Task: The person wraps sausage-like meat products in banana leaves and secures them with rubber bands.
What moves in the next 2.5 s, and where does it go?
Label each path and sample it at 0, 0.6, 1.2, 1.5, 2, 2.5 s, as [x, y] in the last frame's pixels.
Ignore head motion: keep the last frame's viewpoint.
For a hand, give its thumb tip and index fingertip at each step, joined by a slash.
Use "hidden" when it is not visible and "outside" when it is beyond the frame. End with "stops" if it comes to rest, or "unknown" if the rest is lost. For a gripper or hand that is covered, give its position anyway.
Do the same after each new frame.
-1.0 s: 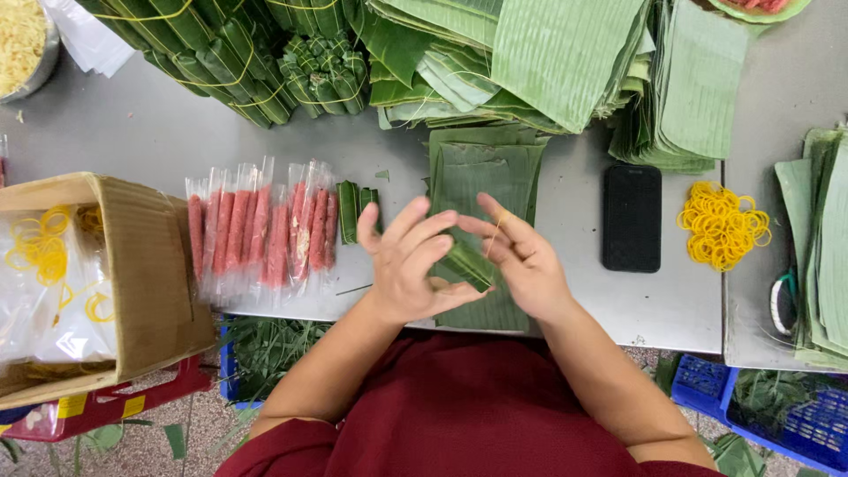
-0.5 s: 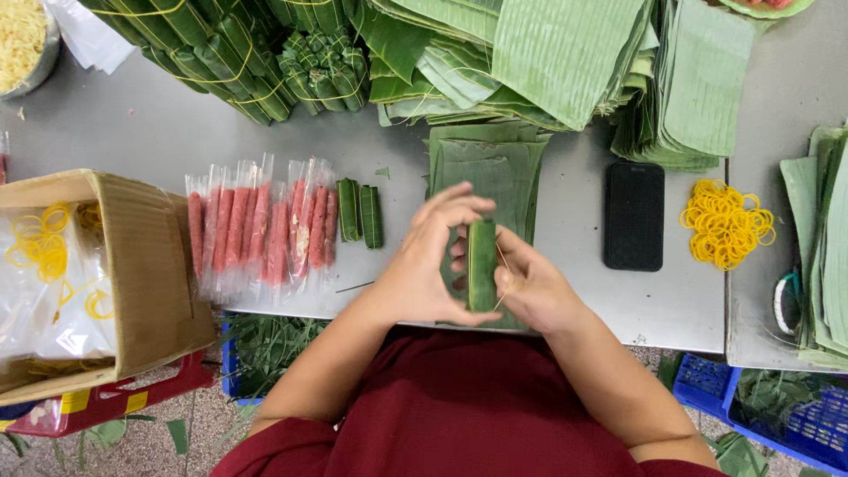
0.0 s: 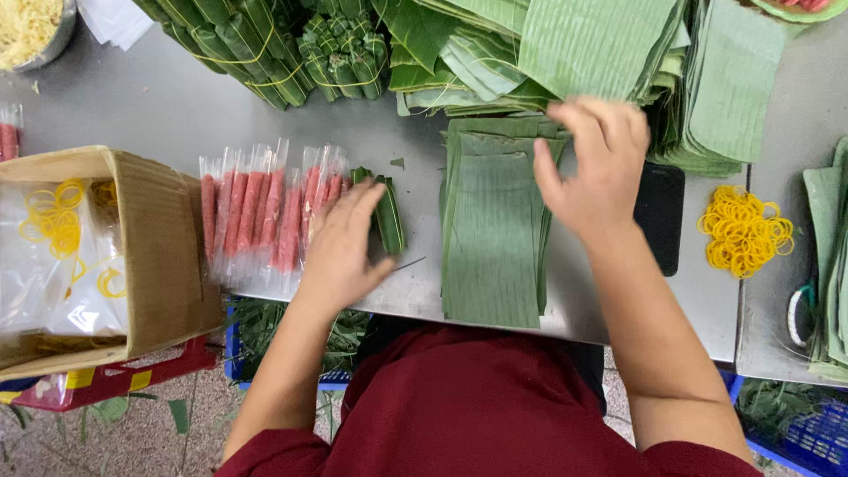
small leaf-wrapped meat roll: [387, 219] [379, 203] stops
pale green banana leaf sheet: [596, 46] [442, 142] [352, 139] [451, 167] [288, 157] [196, 279]
long banana leaf strip: hidden hidden [775, 253] [506, 102] hidden hidden
left hand: [395, 259]/[385, 188] [438, 199]/[444, 179] [369, 161]/[403, 154] [484, 208]/[501, 193] [319, 191]/[342, 195] [61, 249]/[56, 227]
right hand: [543, 147]/[558, 119] [491, 272]/[510, 212] [560, 233]/[551, 221] [546, 204]/[540, 162] [448, 335]/[491, 323] [435, 311]/[428, 291]

